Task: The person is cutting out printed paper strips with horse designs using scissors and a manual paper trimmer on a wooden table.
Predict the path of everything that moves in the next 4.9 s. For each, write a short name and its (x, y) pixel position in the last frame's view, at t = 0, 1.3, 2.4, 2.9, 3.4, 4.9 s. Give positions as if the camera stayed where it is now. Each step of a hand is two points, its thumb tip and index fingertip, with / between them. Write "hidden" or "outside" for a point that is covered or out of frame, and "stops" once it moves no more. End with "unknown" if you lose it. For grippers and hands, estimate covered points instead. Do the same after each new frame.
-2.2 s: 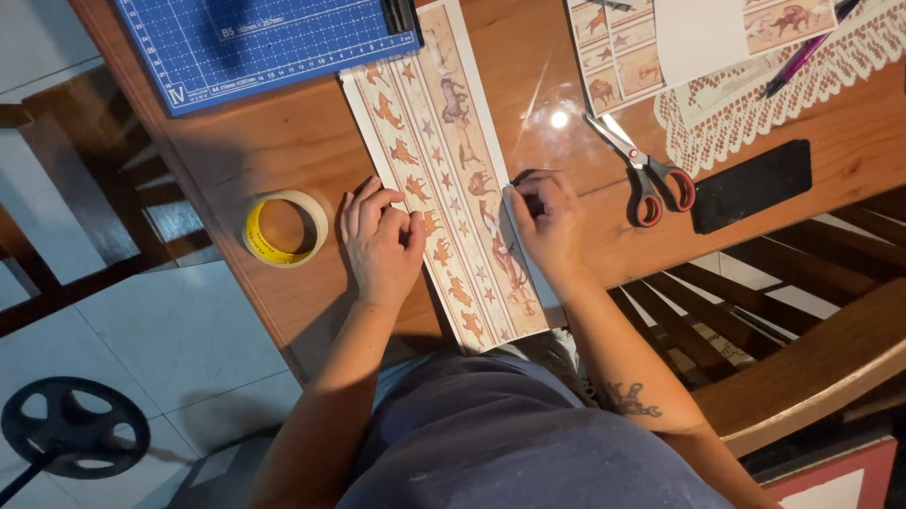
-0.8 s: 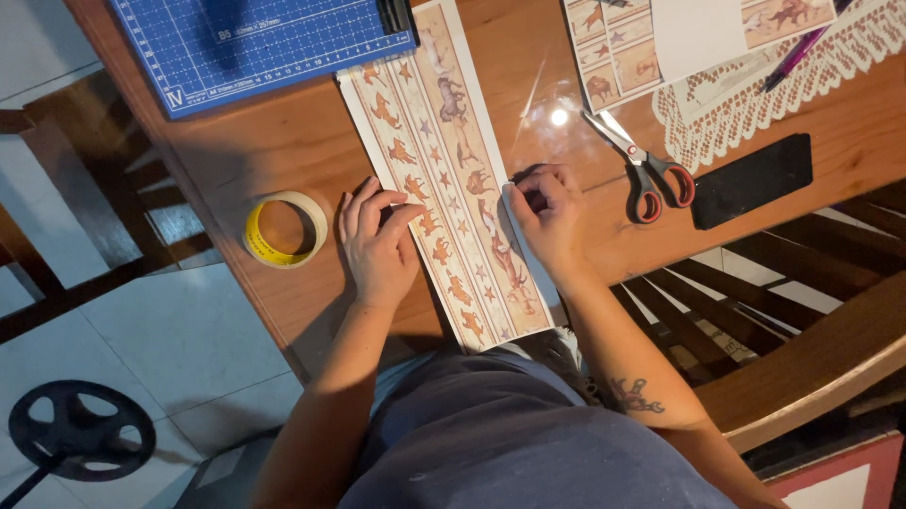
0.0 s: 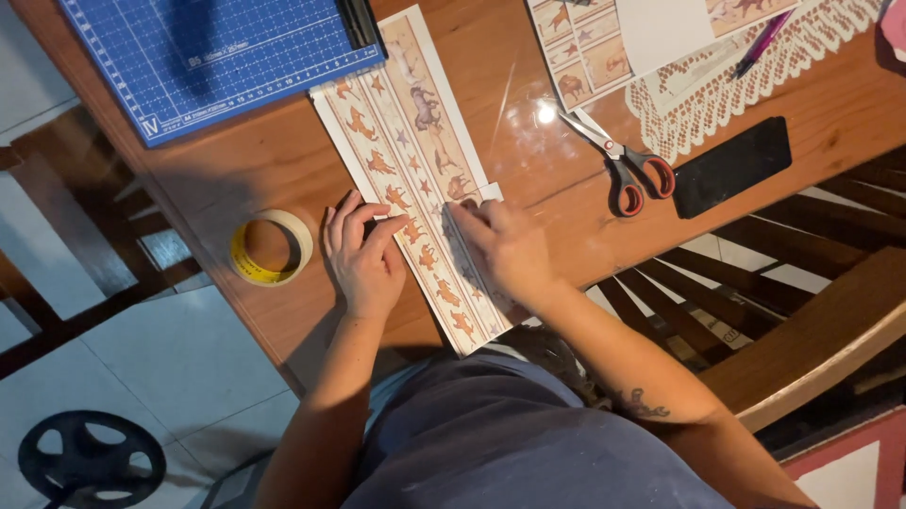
horse-print paper strip: (463, 277) (473, 279) (463, 281) (441, 337) (470, 277) (468, 267)
left hand: (383, 229)/(409, 224) (437, 204)/(467, 182) (422, 204)/(461, 182) (411, 199)/(430, 171) (409, 240)/(401, 231) (396, 228)/(387, 242)
right hand: (469, 231)/(457, 214) (499, 212)/(498, 215) (443, 316)/(453, 305) (492, 321)/(490, 312) (492, 197)/(502, 199) (484, 183)/(493, 190)

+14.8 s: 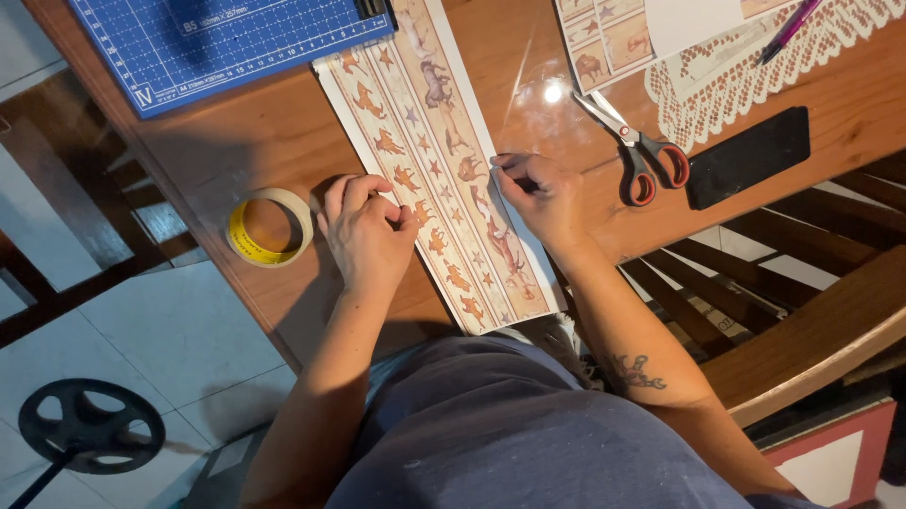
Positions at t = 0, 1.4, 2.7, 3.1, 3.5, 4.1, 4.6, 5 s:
horse-print paper strip: (480, 254) (480, 254) (480, 253) (470, 257) (471, 262) (471, 267) stops
left hand: (404, 214)/(396, 226) (404, 214)/(396, 225) (403, 215)/(394, 226) (421, 220)/(423, 195) (440, 250)/(423, 204) (406, 254)/(391, 222) (434, 258)/(404, 210) (420, 258)/(388, 212)
right hand: (491, 170)/(501, 175) (493, 170)/(501, 179) (489, 166)/(497, 169) (471, 187)/(458, 173) (482, 219)/(474, 178) (505, 208)/(512, 166) (477, 229)/(496, 171) (494, 226)/(515, 171)

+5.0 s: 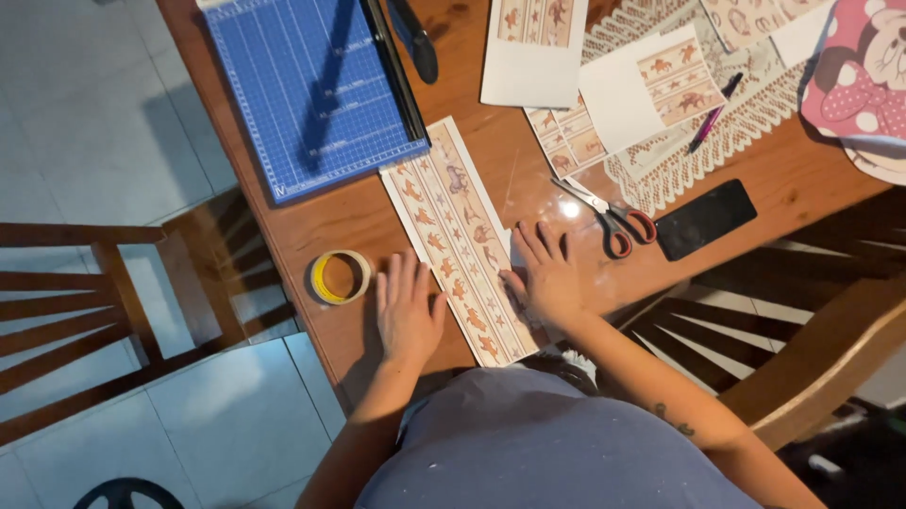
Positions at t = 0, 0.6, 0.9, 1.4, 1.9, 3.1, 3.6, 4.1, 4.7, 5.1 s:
horse-print paper strip: (484, 307) (494, 305) (509, 303) (450, 320) (431, 326) (296, 318) (302, 321) (283, 312) (243, 131) (235, 132)
horse-print paper strip: (440, 194) (440, 194) (439, 195) (425, 200) (420, 203) (434, 308) (431, 302) (425, 309) (360, 258) (293, 293)
yellow-cored tape roll: (340, 277) (479, 280) (628, 187) (649, 188) stops
blue paper trimmer: (317, 85) (317, 85) (317, 85) (317, 85) (317, 85) (290, 88) (327, 124) (354, 124) (354, 124) (356, 133)
left hand: (445, 294)/(422, 258) (484, 320)/(460, 234) (490, 330)/(484, 271) (440, 337)/(435, 306) (425, 343)/(420, 304) (426, 344)/(411, 332) (315, 330)/(262, 372) (321, 330)/(311, 329) (304, 204)/(240, 208) (324, 217)/(293, 212)
right hand: (501, 272)/(514, 232) (488, 305)/(469, 292) (606, 219)/(609, 208) (499, 169)/(505, 128) (437, 139)/(453, 134) (392, 32)/(382, 22) (449, 123)/(473, 51) (493, 275)/(494, 259) (453, 239)/(463, 241) (467, 181)/(474, 174)

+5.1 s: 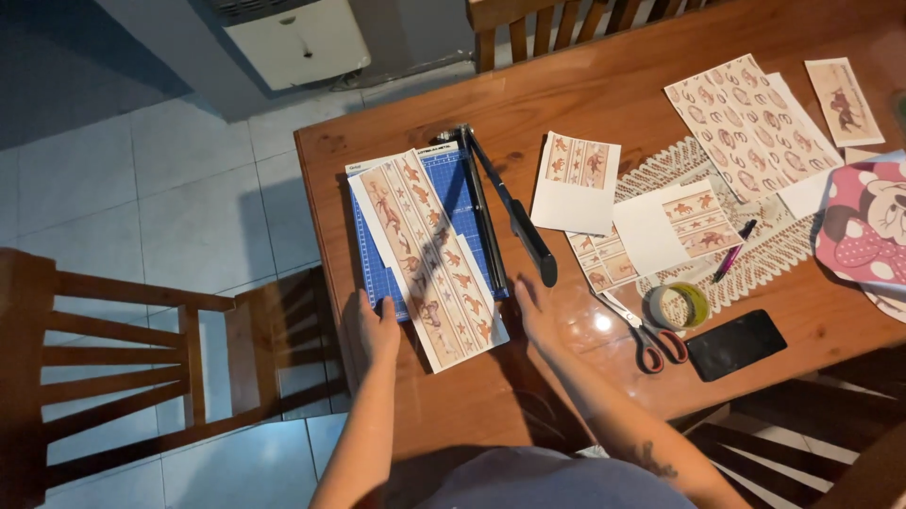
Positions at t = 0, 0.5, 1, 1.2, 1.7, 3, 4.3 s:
horse-print paper strip: (401, 215) (401, 215) (415, 275) (413, 279) (425, 261) (460, 349) (579, 335)
horse-print paper strip: (453, 307) (453, 307) (487, 379) (486, 388) (503, 360) (583, 282) (540, 226)
blue paper trimmer: (428, 233) (438, 273) (443, 298) (444, 304) (453, 291) (442, 290) (442, 290)
left hand: (388, 298)/(361, 292) (423, 359)/(380, 341) (477, 367)/(450, 321) (490, 336)/(471, 297) (487, 336)/(470, 299) (469, 352)/(460, 315) (504, 313)/(497, 282)
right hand: (516, 279)/(521, 274) (525, 304)/(529, 298) (545, 331)/(590, 276) (563, 318)/(550, 331) (559, 239)/(542, 283) (588, 296)/(603, 295) (545, 238)/(552, 249)

